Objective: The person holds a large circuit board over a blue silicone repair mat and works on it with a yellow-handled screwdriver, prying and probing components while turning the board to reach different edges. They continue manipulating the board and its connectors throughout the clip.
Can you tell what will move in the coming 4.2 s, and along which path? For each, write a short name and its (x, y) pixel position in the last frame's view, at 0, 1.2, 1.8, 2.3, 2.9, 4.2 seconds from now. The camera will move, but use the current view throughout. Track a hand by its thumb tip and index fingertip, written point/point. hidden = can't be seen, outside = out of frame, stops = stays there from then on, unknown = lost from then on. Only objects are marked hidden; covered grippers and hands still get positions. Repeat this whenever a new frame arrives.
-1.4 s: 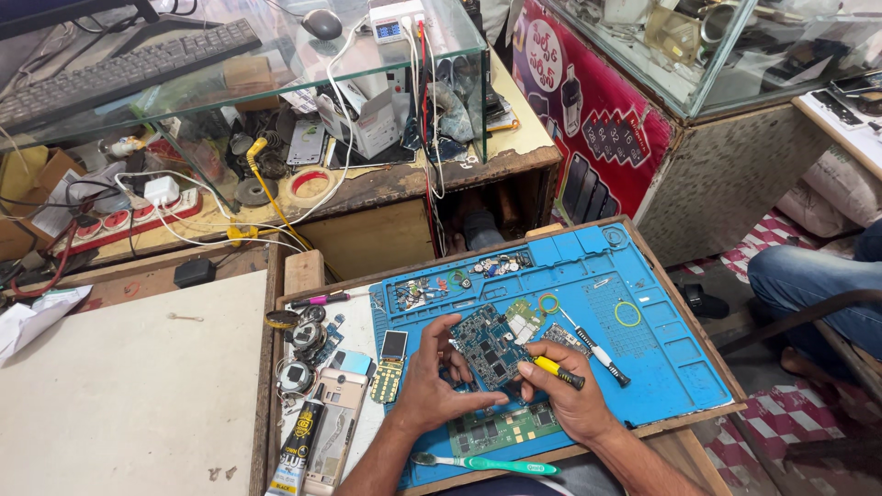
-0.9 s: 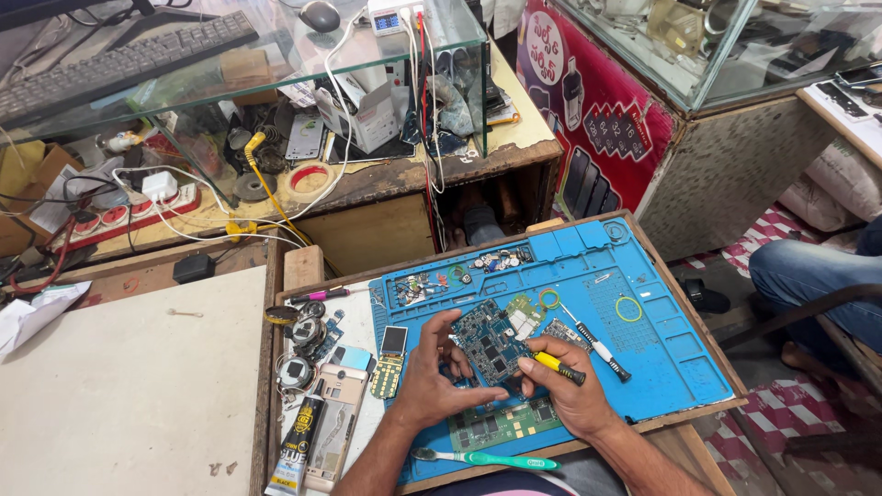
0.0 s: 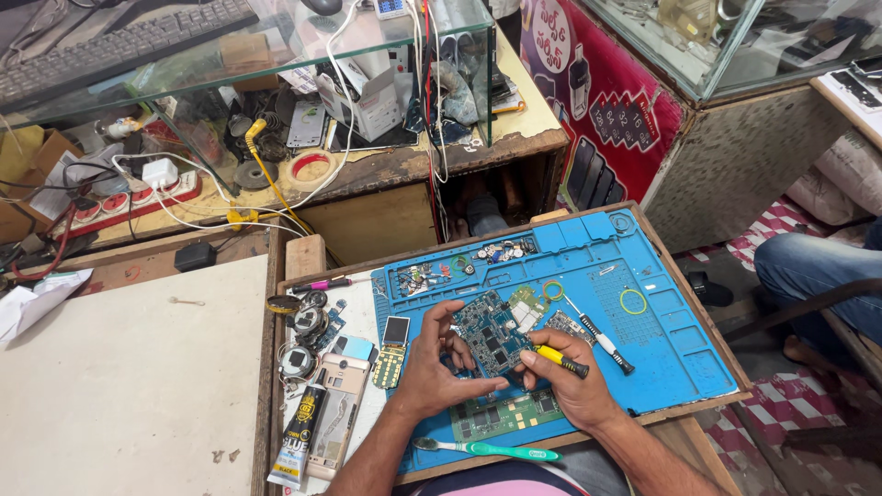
left hand: (500, 388)/(460, 304) (502, 410)/(473, 307) (502, 402)/(471, 306) stops

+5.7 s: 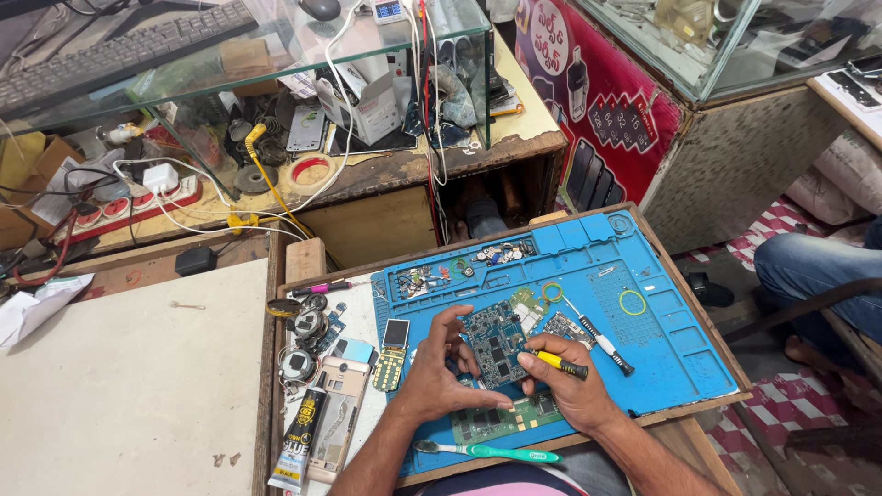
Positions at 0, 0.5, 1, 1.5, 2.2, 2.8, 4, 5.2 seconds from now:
yellow-handled screwdriver: (551, 360) (552, 358) (552, 359) (551, 360) (551, 360) (550, 362) (553, 362) (553, 406)
left hand: (501, 412)/(469, 308) (502, 407)/(465, 306) (502, 406)/(465, 308) (502, 404)/(465, 310) (501, 409)/(467, 305) (503, 404)/(465, 312) (506, 412)/(471, 307) (510, 385)/(465, 294)
right hand: (526, 360)/(518, 360) (526, 359)/(519, 358) (525, 358)/(518, 358) (526, 360)/(520, 358) (524, 359)/(519, 359) (523, 362)/(518, 363) (525, 364)/(521, 364) (537, 403)/(527, 374)

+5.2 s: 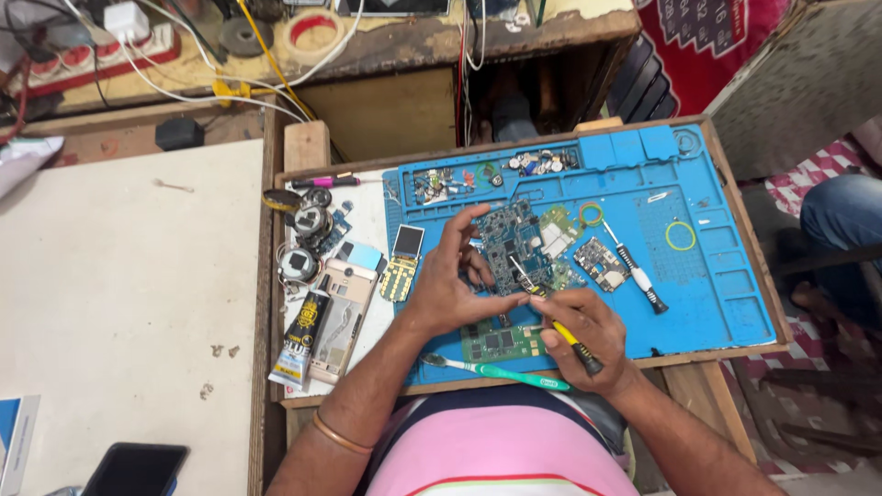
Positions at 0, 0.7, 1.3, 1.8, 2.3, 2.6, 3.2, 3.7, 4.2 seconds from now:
large blue circuit board: (513, 248) (513, 249) (506, 254) (541, 254) (540, 271) (536, 274) (519, 241) stops
yellow-handled screwdriver: (562, 331) (578, 324) (569, 295) (602, 273) (610, 277) (612, 278) (584, 309) stops
left hand: (520, 305)/(484, 205) (521, 303)/(482, 208) (521, 320)/(471, 221) (517, 310)/(494, 242) (518, 316)/(499, 227) (522, 319)/(509, 235) (515, 289)/(485, 210) stops
right hand: (547, 325)/(541, 296) (563, 315)/(552, 299) (552, 295)/(542, 283) (585, 265)/(579, 263) (589, 264)/(581, 262) (595, 265)/(581, 259) (566, 304)/(573, 284) (565, 301)/(568, 285) (564, 303)/(565, 285)

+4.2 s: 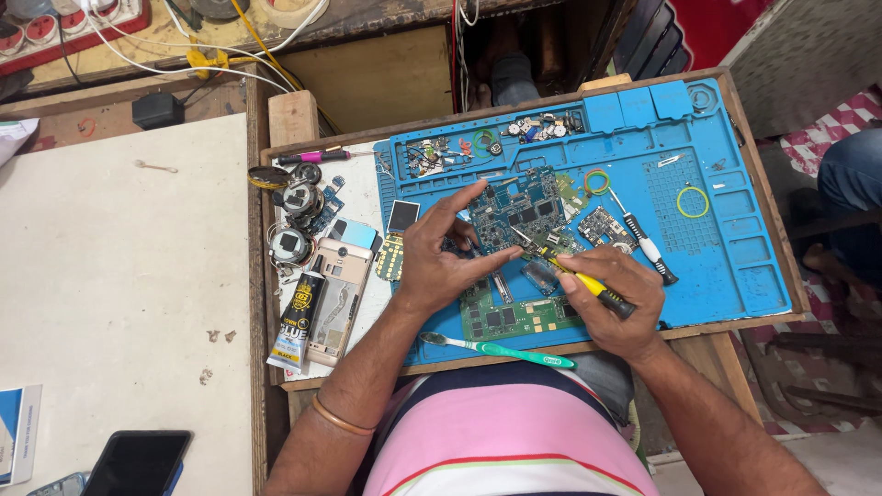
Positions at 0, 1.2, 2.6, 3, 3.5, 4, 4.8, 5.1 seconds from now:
large blue circuit board: (517, 211) (516, 223) (518, 217) (515, 214) (516, 214) (522, 231) (530, 246) (524, 228)
yellow-handled screwdriver: (584, 280) (596, 277) (585, 287) (596, 280) (600, 283) (612, 234) (599, 239) (589, 241)
left hand: (516, 259)/(484, 181) (517, 258)/(504, 199) (517, 263)/(488, 189) (514, 260)/(481, 183) (513, 262)/(482, 184) (514, 274)/(493, 202) (517, 287)/(517, 210) (500, 255)/(498, 187)
right hand: (569, 275)/(569, 257) (575, 270)/(574, 256) (565, 279)/(565, 263) (575, 273)/(575, 259) (581, 273)/(579, 260) (599, 235)/(593, 219) (582, 226)/(566, 232) (567, 236)/(561, 241)

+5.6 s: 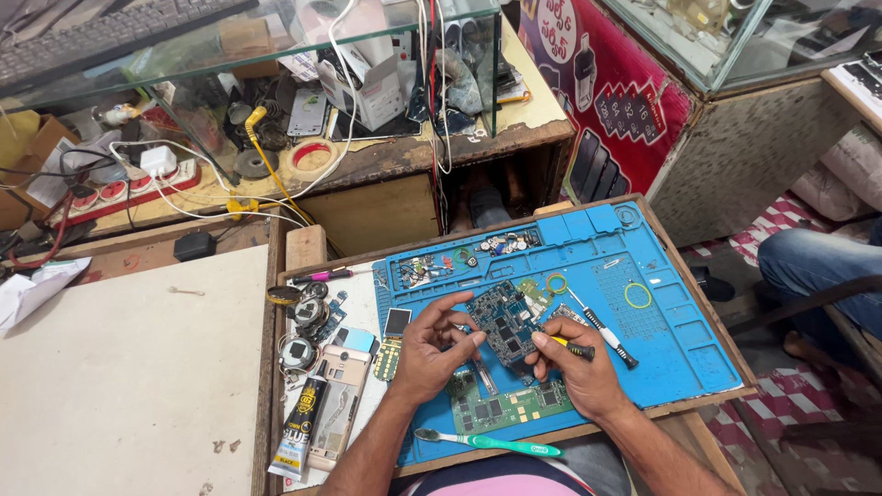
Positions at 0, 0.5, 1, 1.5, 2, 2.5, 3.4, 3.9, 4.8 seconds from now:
left hand: (480, 340)/(473, 297) (480, 340)/(470, 299) (511, 391)/(469, 290) (512, 385)/(468, 291) (509, 383)/(467, 292) (509, 394)/(472, 293) (510, 398)/(477, 296) (511, 399)/(479, 294) (510, 390)/(476, 296)
right hand: (542, 338)/(537, 342) (541, 337)/(536, 345) (537, 343)/(532, 352) (534, 345)/(529, 353) stops

